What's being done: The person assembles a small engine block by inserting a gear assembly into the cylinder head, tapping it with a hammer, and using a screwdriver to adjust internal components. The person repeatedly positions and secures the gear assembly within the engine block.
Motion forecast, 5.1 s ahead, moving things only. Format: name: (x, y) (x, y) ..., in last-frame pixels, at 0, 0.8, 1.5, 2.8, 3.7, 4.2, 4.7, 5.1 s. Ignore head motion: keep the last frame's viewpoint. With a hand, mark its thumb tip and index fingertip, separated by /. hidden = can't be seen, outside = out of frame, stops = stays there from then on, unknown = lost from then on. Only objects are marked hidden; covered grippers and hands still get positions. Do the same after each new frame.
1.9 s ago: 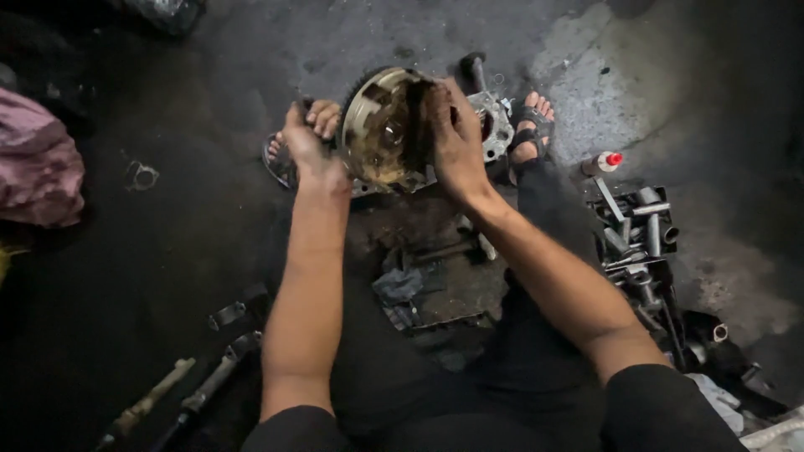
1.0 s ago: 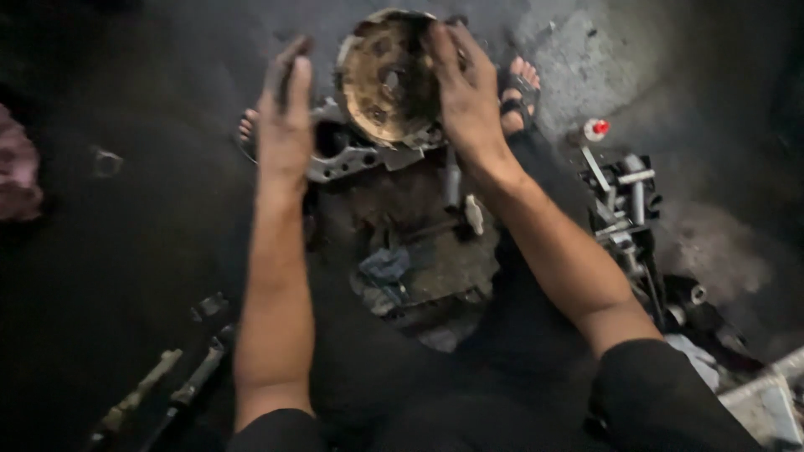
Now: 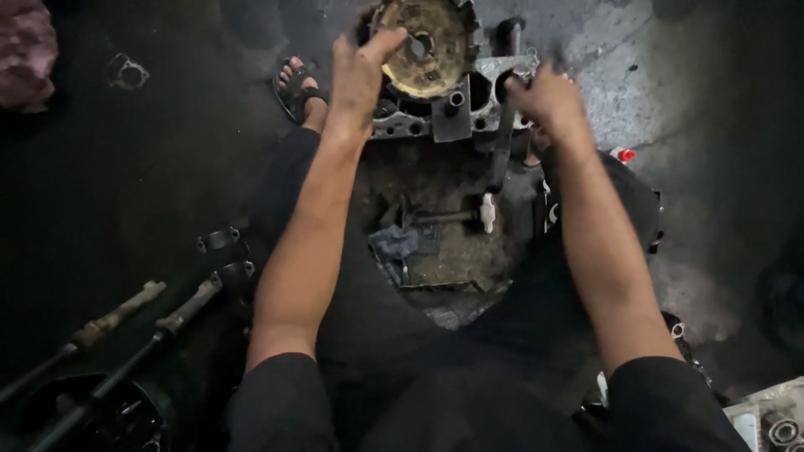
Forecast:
round metal clutch basket with gear: (422, 45) (395, 58) (425, 98) (428, 99) (431, 90) (386, 50) (402, 71) (423, 97)
large hammer with long dark handle: (507, 119) (567, 95) (484, 151) (472, 151) (518, 122) (504, 108) stops
blue-handled screwdriver: hidden hidden hidden hidden hidden (447, 97) (473, 106) (480, 122)
left hand: (390, 31)/(389, 23) (364, 35)/(378, 44) (422, 68)/(421, 76) (432, 72)/(423, 53) (401, 79)/(402, 74) (353, 45)/(359, 45) (373, 44)/outside (426, 167)/(408, 24)
right hand: (499, 78)/(546, 55) (555, 91)/(571, 54) (487, 172)/(490, 136) (470, 170)/(469, 127) (512, 96)/(517, 94) (463, 124)/(455, 83) (454, 109)/(463, 88) (467, 129)/(474, 112)

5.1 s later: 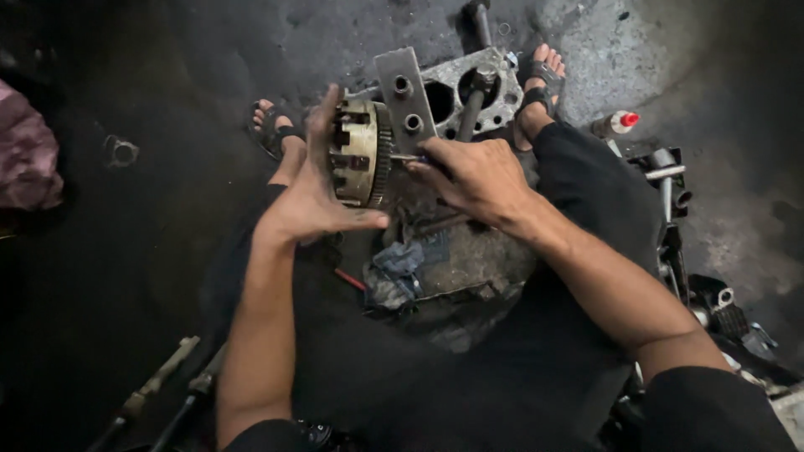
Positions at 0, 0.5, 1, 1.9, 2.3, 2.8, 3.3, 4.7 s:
round metal clutch basket with gear: (359, 154) (377, 162) (379, 182) (389, 221) (407, 188) (399, 189) (405, 199) (431, 225)
blue-handled screwdriver: (430, 161) (441, 164) (441, 203) (449, 268) (458, 231) (451, 221) (461, 231) (481, 249)
left hand: (383, 221)/(323, 88) (406, 200)/(364, 119) (401, 229)/(375, 142) (386, 276)/(401, 180) (417, 227)/(425, 157) (413, 219)/(408, 155) (416, 239)/(408, 155) (446, 248)/(433, 189)
right hand: (416, 173)/(422, 152) (420, 175)/(441, 159) (422, 200)/(431, 201) (439, 243)/(442, 276) (446, 212)/(457, 239) (437, 219)/(438, 222) (447, 222)/(444, 226) (469, 249)/(482, 251)

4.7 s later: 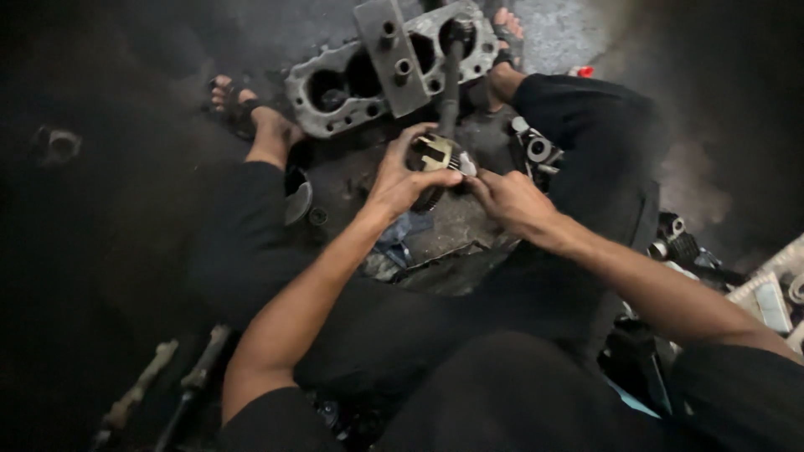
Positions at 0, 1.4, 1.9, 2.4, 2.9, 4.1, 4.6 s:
round metal clutch basket with gear: (436, 159) (428, 173) (442, 225) (457, 285) (447, 266) (461, 270) (465, 276)
blue-handled screwdriver: (481, 186) (471, 195) (490, 277) (505, 313) (501, 272) (519, 283) (521, 293)
left hand: (455, 178)/(433, 125) (440, 189)/(431, 137) (437, 281)/(463, 198) (463, 342)/(467, 239) (474, 300)/(443, 230) (482, 303)/(458, 233) (481, 310)/(461, 239)
right hand: (471, 185)/(480, 189) (460, 193)/(471, 214) (476, 256)/(497, 299) (492, 300)/(519, 325) (499, 283)/(504, 273) (509, 292)/(522, 286) (515, 305)/(526, 304)

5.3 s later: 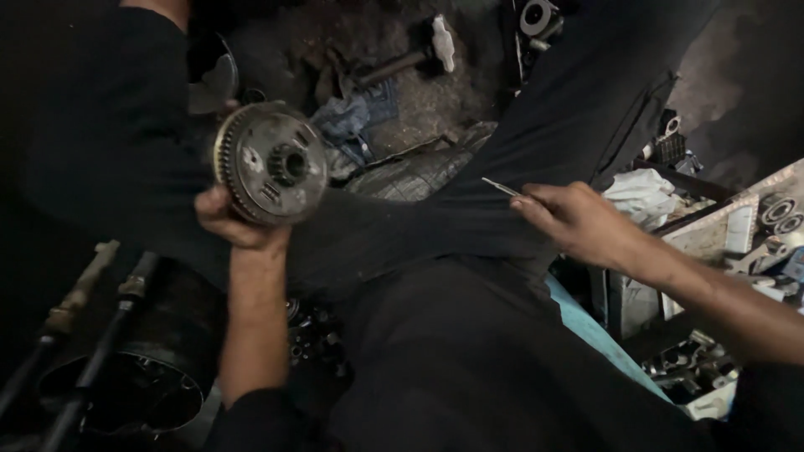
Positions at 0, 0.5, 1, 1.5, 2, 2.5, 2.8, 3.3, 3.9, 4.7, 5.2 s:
round metal clutch basket with gear: (273, 164) (271, 156) (270, 155) (268, 155) (285, 145) outside outside outside outside outside outside
blue-handled screwdriver: (530, 203) (523, 188) (524, 178) (530, 185) (524, 106) outside outside outside outside outside outside
left hand: (221, 188)/(235, 108) (218, 174)/(246, 131) (218, 170)/(237, 112) (214, 167)/(238, 119) (212, 150)/(258, 85) outside outside outside outside outside outside
right hand: (517, 204)/(518, 213) (521, 167)/(536, 219) (528, 146)/(543, 203) (537, 146)/(555, 206) (482, 123)/(483, 117) outside outside outside outside outside outside

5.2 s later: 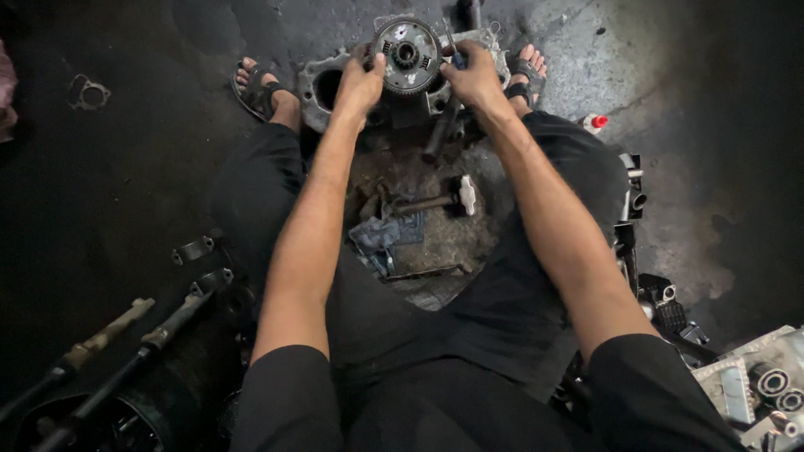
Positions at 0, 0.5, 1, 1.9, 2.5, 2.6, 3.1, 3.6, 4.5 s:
large hammer with long dark handle: (446, 116) (446, 116) (446, 116) (446, 116) (452, 104) (451, 105) (453, 105) (459, 107) (708, 38)
blue-handled screwdriver: (457, 56) (456, 62) (447, 49) (372, 23) (398, 35) (402, 37) (403, 37) (403, 41) (397, 36)
left hand: (383, 51)/(364, 42) (376, 46)/(363, 41) (403, 30)/(425, 45) (346, 7)/outside (404, 42)/(405, 18) (405, 44)/(408, 19) (407, 44)/(412, 21) (409, 49)/(412, 27) (424, 33)/(416, 51)
right hand: (437, 61)/(447, 38) (433, 56)/(440, 41) (439, 59)/(446, 33) (437, 77)/(438, 76) (449, 90)/(468, 99) (446, 86)/(466, 96) (441, 79)/(471, 84) (445, 81)/(459, 90) (657, 81)/(661, 24)

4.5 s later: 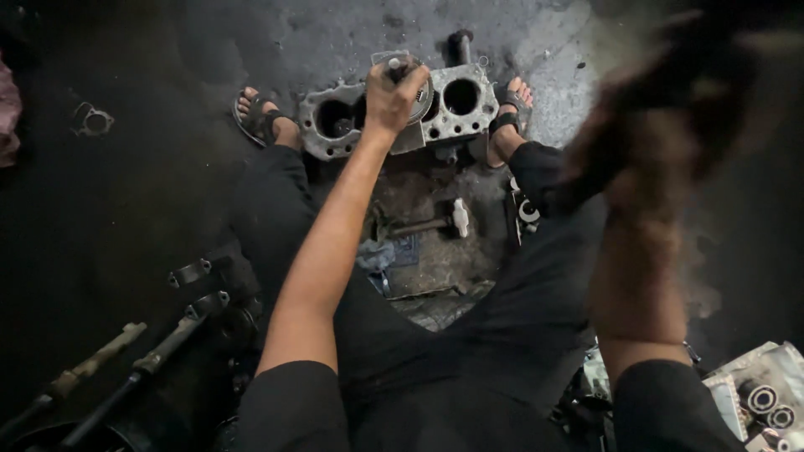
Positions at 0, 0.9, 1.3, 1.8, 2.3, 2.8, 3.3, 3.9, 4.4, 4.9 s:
large hammer with long dark handle: (672, 88) (479, 98) (453, 132) (455, 134) (459, 133) (465, 135) (468, 132) (462, 135) (465, 135) (458, 133)
blue-handled screwdriver: (396, 73) (408, 77) stops
left hand: (421, 71)/(414, 87) (440, 82)/(433, 80) (436, 79)/(434, 81) (437, 79)/(438, 76) (429, 84)/(435, 78) (430, 85)/(434, 81) (431, 83)/(432, 83) (430, 84)/(434, 76) stops
right hand: (631, 124)/(632, 74) (469, 129)/(471, 84) (438, 133)/(439, 102) (441, 131)/(445, 104) (447, 131)/(448, 102) (448, 130)/(448, 102) (448, 124)/(450, 97) (446, 127)/(451, 100) (451, 122)/(452, 100) (444, 119)/(444, 99)

